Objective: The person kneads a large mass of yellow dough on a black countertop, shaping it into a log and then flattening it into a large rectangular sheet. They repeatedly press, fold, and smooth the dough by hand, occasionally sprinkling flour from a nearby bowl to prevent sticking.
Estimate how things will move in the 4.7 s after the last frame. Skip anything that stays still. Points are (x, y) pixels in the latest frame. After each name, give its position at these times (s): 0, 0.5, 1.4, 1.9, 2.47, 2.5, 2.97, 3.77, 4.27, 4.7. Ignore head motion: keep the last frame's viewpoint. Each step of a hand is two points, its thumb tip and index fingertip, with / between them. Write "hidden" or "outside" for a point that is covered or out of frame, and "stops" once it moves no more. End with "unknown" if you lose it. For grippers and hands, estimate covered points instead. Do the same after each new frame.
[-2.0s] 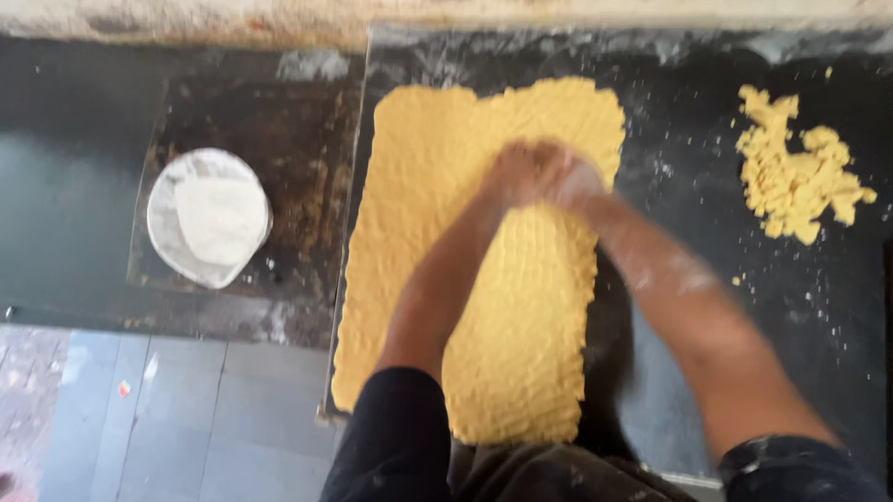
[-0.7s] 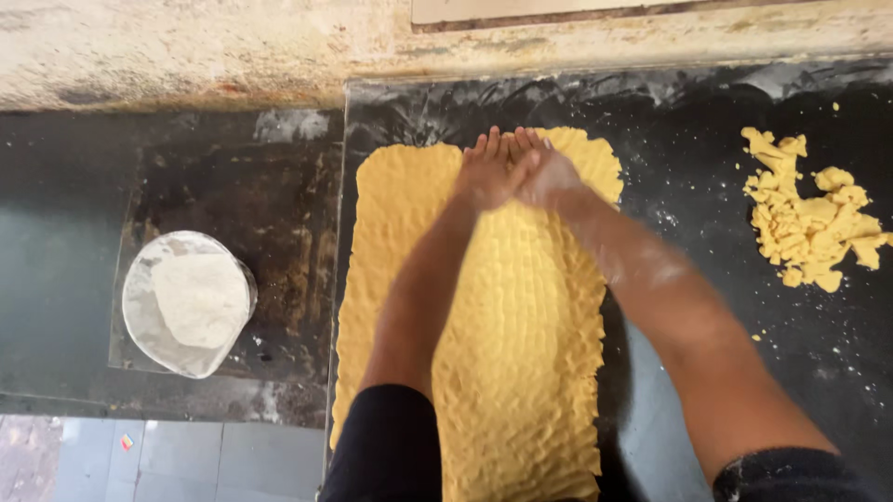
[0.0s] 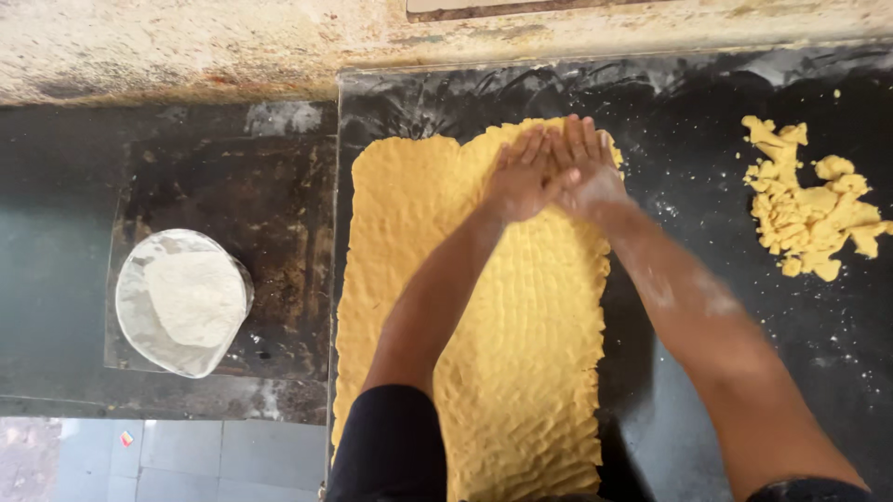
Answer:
large yellow dough sheet: (474, 307) (467, 295) (481, 273) (482, 276) (490, 286) (493, 289) (512, 300) (595, 287) (574, 321) (620, 304)
left hand: (571, 185)/(544, 138) (571, 243)/(545, 183) (568, 351)/(548, 279) (570, 389)/(543, 321) (606, 448)/(583, 370) (608, 450)/(587, 372) (638, 459)/(604, 387) outside/(545, 488) outside/(541, 466) outside/(609, 499)
right hand: (544, 187)/(555, 134) (539, 233)/(552, 186) (544, 335)/(552, 282) (538, 416)/(551, 342) (648, 374)/(643, 344) (649, 374)/(645, 345) (650, 411)/(635, 372) (528, 397)/(496, 345) (502, 434)/(467, 379) (544, 458)/(502, 411)

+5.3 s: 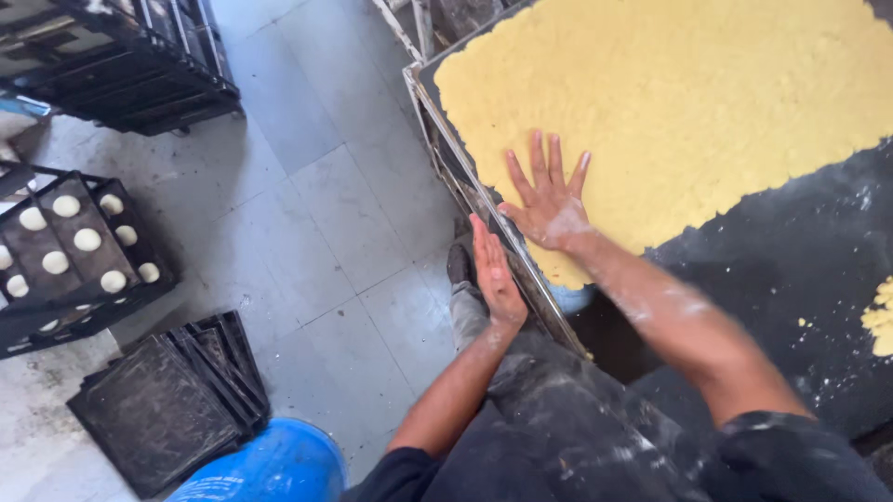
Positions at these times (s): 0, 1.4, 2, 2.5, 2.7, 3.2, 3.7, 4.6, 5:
large yellow dough sheet: (663, 105) (652, 126) (634, 132) (585, 98) (574, 68) (510, 5) outside outside outside
left hand: (494, 271)/(476, 223) (545, 312)/(518, 254) (468, 300)/(467, 264) (412, 215)/(416, 191) (383, 157)/(392, 136) (436, 122)/(451, 63) (496, 115)/(519, 41) (512, 144)/(547, 84) (487, 173)/(520, 116)
right hand: (501, 201)/(513, 146) (533, 229)/(545, 184) (512, 243)/(536, 196) (459, 166)/(499, 121) (453, 157)/(493, 123) (451, 160)/(487, 134) (497, 177)/(522, 156) (494, 207)/(520, 183) (491, 209)/(512, 188)

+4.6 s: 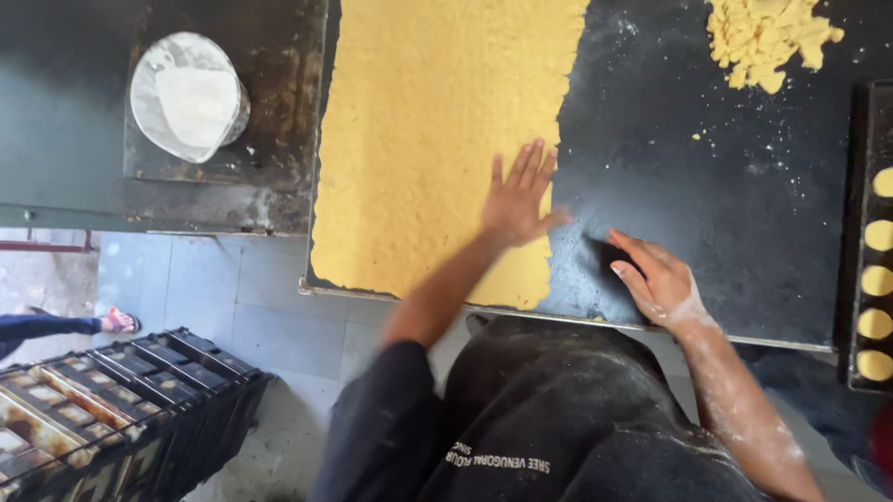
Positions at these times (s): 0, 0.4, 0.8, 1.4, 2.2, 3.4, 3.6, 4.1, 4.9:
large yellow dough sheet: (444, 125) (456, 141) (466, 142) (479, 158) (489, 180) (505, 154) (486, 136) (471, 90) (463, 101)
left hand: (572, 208)/(553, 149) (575, 242)/(558, 186) (586, 264)/(569, 206) (508, 246)/(487, 201) (520, 273)/(486, 224) (523, 206)/(474, 169) (538, 171)/(493, 133) (527, 71)/(478, 42) (508, 54)/(462, 16)
right hand: (615, 266)/(616, 233) (616, 270)/(614, 242) (591, 260)/(589, 236) (517, 255)/(520, 222) (500, 196)/(511, 150) (546, 159)/(543, 142) (502, 35)/(512, 15) outside outside

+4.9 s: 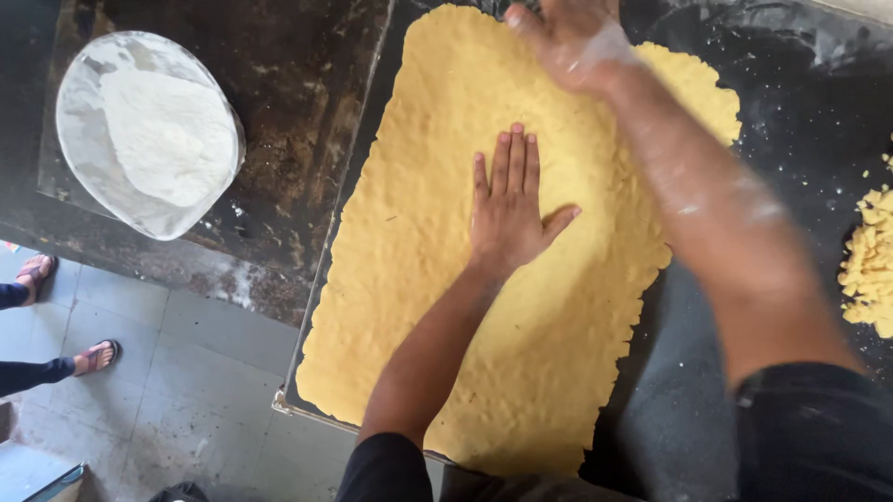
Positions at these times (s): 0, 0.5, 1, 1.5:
left hand: (578, 205)/(525, 134) (607, 215)/(570, 133) (604, 211)/(570, 127) (587, 193)/(568, 119)
right hand: (511, 30)/(536, 5) (565, 40)/outside (620, 68)/(668, 0) (623, 137)/(681, 77)

